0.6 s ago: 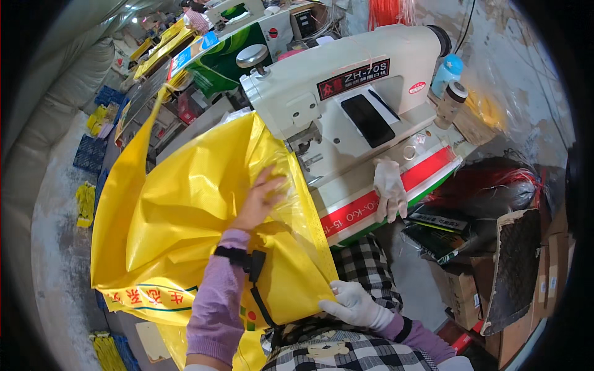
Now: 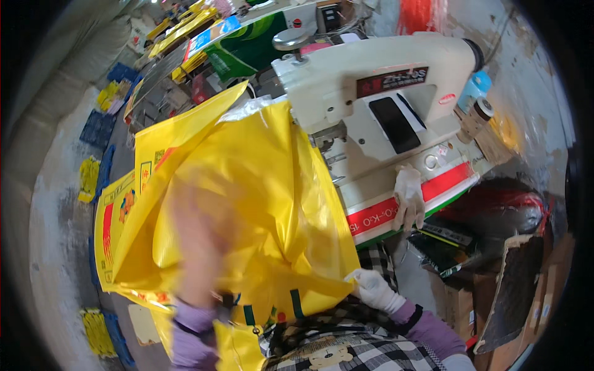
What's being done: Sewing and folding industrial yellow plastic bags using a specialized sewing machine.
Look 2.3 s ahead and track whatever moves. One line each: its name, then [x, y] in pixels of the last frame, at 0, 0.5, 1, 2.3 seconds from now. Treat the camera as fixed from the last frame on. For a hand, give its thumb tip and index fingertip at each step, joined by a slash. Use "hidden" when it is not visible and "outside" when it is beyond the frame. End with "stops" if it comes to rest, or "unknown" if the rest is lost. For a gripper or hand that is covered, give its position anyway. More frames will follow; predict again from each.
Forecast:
yellow plastic bag: [243, 209] [196, 171] [181, 229] [173, 348]
left hand: [215, 222]/[213, 188] [88, 233]/[94, 229] [159, 305]/[165, 295] outside
right hand: [343, 288]/[343, 283] [290, 255]/[294, 252] [280, 318]/[273, 315] [240, 318]/[218, 312]

